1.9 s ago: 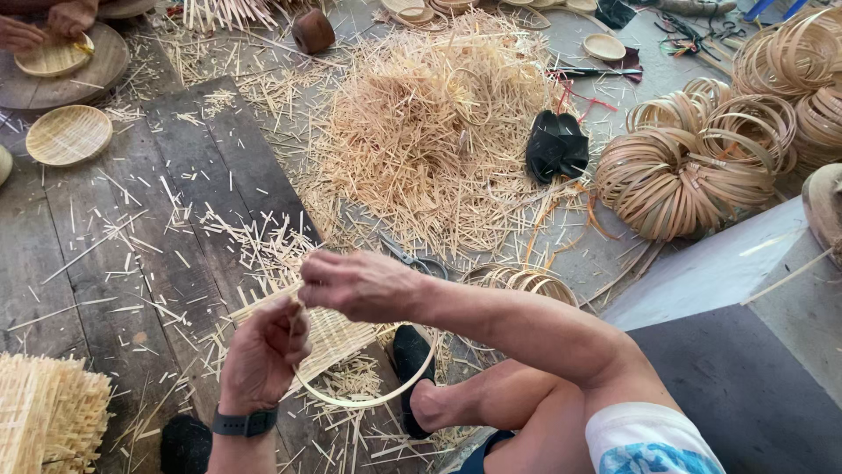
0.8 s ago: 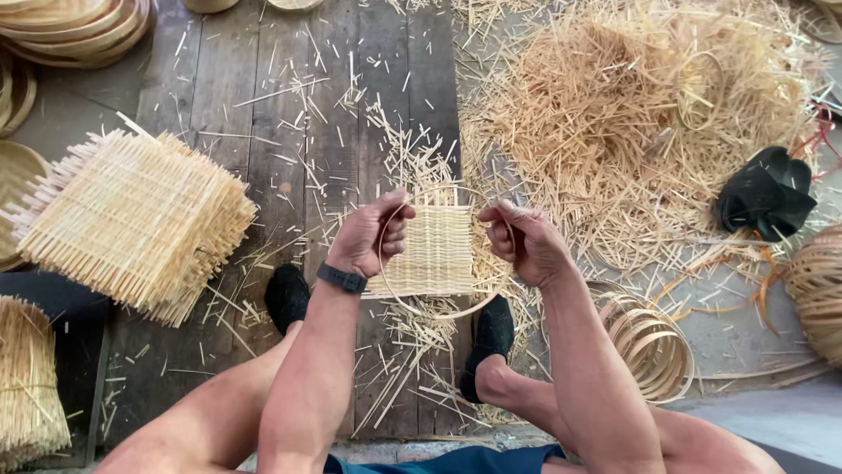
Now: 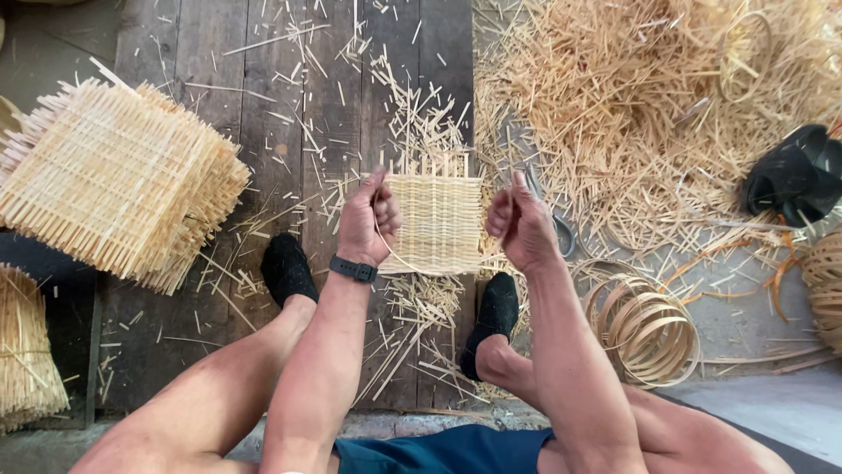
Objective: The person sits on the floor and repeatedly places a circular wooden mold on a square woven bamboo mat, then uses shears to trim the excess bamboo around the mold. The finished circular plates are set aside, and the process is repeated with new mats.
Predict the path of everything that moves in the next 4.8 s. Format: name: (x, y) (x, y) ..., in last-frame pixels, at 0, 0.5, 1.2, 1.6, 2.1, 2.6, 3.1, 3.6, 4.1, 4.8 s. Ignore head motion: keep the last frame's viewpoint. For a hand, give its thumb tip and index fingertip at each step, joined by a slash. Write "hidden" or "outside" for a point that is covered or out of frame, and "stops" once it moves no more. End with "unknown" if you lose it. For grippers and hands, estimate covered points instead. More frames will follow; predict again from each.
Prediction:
square woven bamboo mat: (424, 222) (424, 222) (424, 222) (424, 222) (424, 222) (437, 204) (445, 200) (448, 196) (446, 199) (442, 193)
thin bamboo ring: (443, 230) (424, 228) (421, 228) (420, 228) (418, 232) (434, 218) (433, 218) (435, 212) (435, 214) (430, 209)
left hand: (374, 168)/(380, 193) (381, 225)/(376, 215) (380, 228)/(371, 222) (376, 230)/(369, 225) (378, 233)/(370, 230) (418, 184)/(417, 178) (422, 180)/(423, 173) (419, 175)/(421, 170) (420, 177)/(421, 172) (416, 171)/(414, 171)
right hand: (520, 177)/(508, 201) (467, 223)/(471, 217) (467, 222)/(471, 218) (463, 221)/(467, 218) (462, 222)/(465, 220) (403, 254)/(401, 214) (404, 247)/(406, 214) (406, 241)/(407, 211) (403, 251)/(405, 211) (406, 249)/(402, 215)

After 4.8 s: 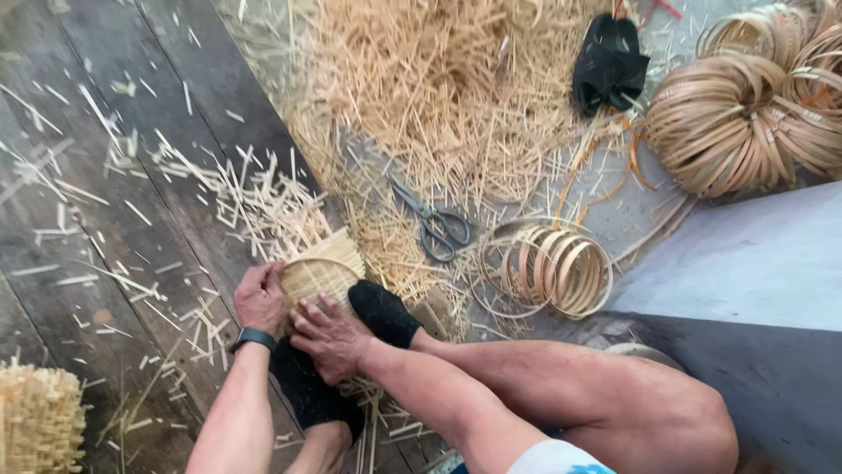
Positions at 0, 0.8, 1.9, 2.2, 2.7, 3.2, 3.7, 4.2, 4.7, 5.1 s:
square woven bamboo mat: (318, 283) (308, 318) (317, 280) (307, 290) (326, 265) (324, 272) (311, 278) stops
thin bamboo ring: (320, 298) (308, 321) hidden hidden hidden hidden hidden hidden hidden hidden
metal shears: (432, 220) (432, 220) (432, 220) (432, 234) (435, 226) (443, 274) (416, 303) (390, 283) (386, 275) (385, 274)
left hand: (279, 267)/(278, 266) (268, 272)/(274, 280) (342, 373)/(340, 354) (356, 333)/(296, 307) (362, 317)/(329, 276) (374, 314)/(312, 290) (368, 302)/(296, 305) (377, 310)/(313, 293) (373, 338)/(331, 290) (366, 360)/(349, 295)
right hand: (320, 361)/(292, 332) (284, 249)/(293, 256) (471, 258)/(476, 261) (443, 252)/(462, 230) (450, 259)/(471, 236) (445, 296)/(462, 284) (420, 320)/(434, 291) (406, 292)/(422, 271) (399, 283)/(415, 262) (402, 274)/(412, 258)

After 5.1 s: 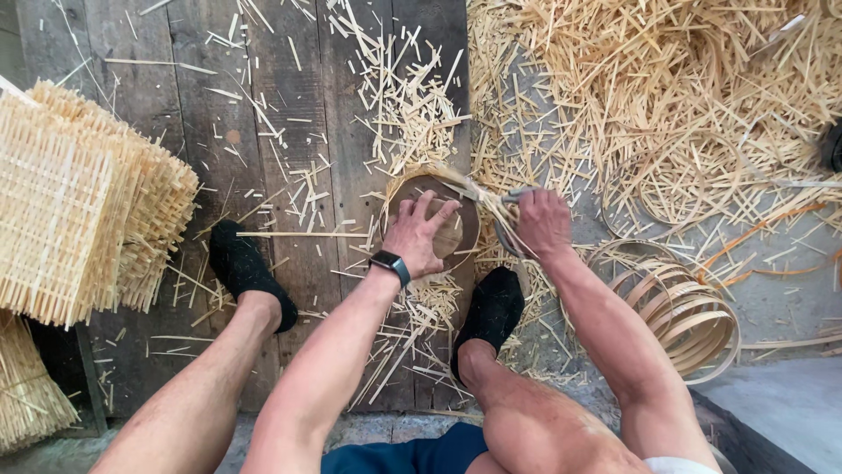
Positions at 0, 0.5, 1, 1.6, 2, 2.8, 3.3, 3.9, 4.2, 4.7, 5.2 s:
metal shears: (500, 207) (501, 208) (504, 208) (490, 204) (492, 207) (495, 205) (523, 206) (539, 212) stops
thin bamboo ring: hidden (684, 180) (684, 180) (684, 180) (684, 180) (684, 180) (684, 180) (684, 180) (701, 231) (674, 346) (654, 367)
left hand: (436, 270)/(457, 206) (444, 267)/(452, 210) (460, 251)/(425, 193) (439, 267)/(456, 215) (450, 260)/(434, 197) (446, 253)/(439, 195) (438, 265)/(456, 212) (437, 270)/(458, 215) (438, 265)/(460, 213) (450, 245)/(445, 185) (441, 185)/(427, 180)
right hand: (511, 214)/(531, 205) (520, 213)/(537, 206) (529, 210)/(541, 212) (509, 219)/(530, 202) (506, 222)/(529, 202) (505, 222)/(533, 203) (529, 227)/(542, 217) (655, 180)/(654, 164) (704, 223)/(699, 209) (668, 383)/(704, 366) (474, 229)/(476, 230)

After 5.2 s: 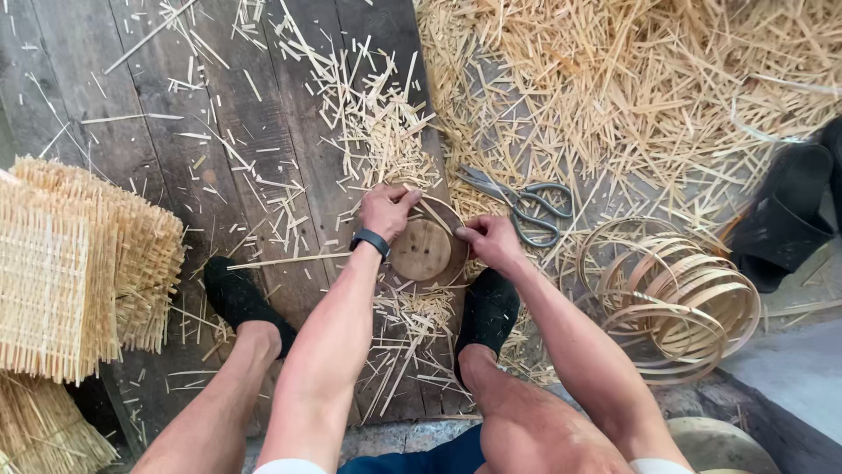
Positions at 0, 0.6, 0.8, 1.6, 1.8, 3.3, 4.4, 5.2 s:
square woven bamboo mat: hidden hidden hidden hidden hidden (350, 301) (277, 179) hidden
thin bamboo ring: hidden hidden hidden hidden hidden (396, 261) (308, 161) hidden
round wooden mold: (424, 242) (428, 240) (427, 242) (419, 244) (425, 246) (426, 254) (522, 249) (391, 232)
left hand: (419, 193)/(406, 189) (381, 198)/(375, 195) (391, 202)/(388, 197) (365, 217)/(363, 221) (376, 255)/(376, 253) (378, 265)/(380, 239) (293, 203)/(298, 195) (184, 236)/(119, 212)
right hand: (458, 230)/(462, 231) (474, 237)/(483, 228) (462, 216)/(465, 208) (465, 237)/(464, 233) (469, 249)/(468, 249) (418, 265)/(450, 225) (558, 258)/(524, 242) (435, 262)/(428, 267)

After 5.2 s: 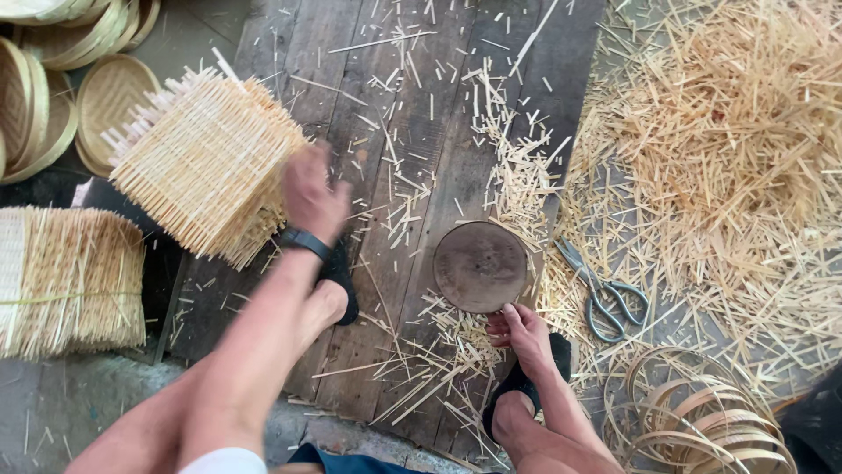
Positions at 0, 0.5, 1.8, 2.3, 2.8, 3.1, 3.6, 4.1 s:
square woven bamboo mat: (200, 161) (195, 159) (489, 254) (501, 264) stops
thin bamboo ring: hidden hidden hidden (708, 417) (560, 392) (541, 377) (531, 334) (517, 290)
left hand: (343, 186)/(323, 145) (205, 156)/(210, 168) (442, 250)/(430, 232) (442, 218)/(429, 200) (568, 245)/(544, 300) (531, 247)/(522, 294) (513, 252)/(501, 276) (467, 213)/(467, 236)
right hand: (507, 308)/(495, 311) (518, 316)/(507, 314) (679, 341)/(695, 338) (758, 399)/(765, 396) (554, 307)/(561, 295) (550, 299)/(563, 281) (615, 306)/(587, 319) (602, 306)/(593, 293)

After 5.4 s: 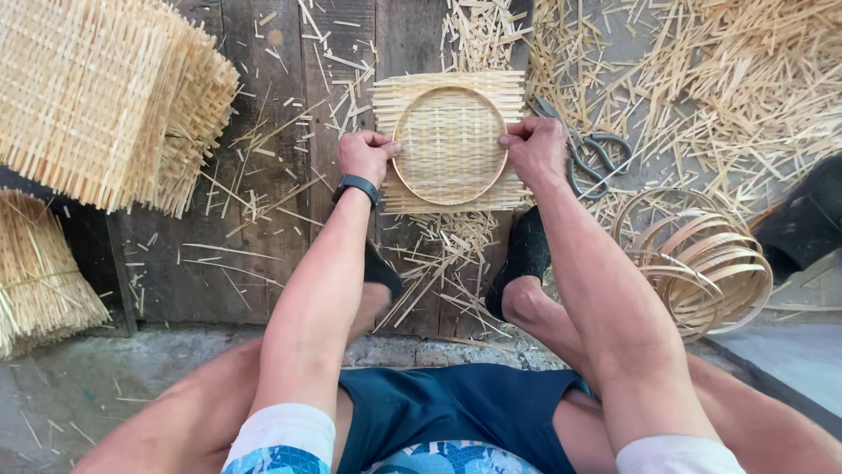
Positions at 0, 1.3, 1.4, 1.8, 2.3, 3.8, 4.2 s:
metal shears: (583, 147) (583, 147) (583, 147) (583, 147) (583, 147) (585, 152) (604, 158)
square woven bamboo mat: (450, 142) (467, 121) (466, 118) (455, 126) (466, 129) (505, 91) (496, 83)
left hand: (397, 145)/(388, 140) (448, 86)/(446, 80) (448, 83)/(442, 81) (445, 74)/(444, 79) (475, 116)/(465, 83) (478, 114)/(450, 92) (480, 115)/(470, 98)
right hand: (504, 138)/(510, 130) (417, 186)/(417, 137) (424, 196)/(422, 142) (461, 81)/(460, 81) (591, 73)/(596, 98) (562, 155)/(578, 139) (510, 128)/(532, 128)

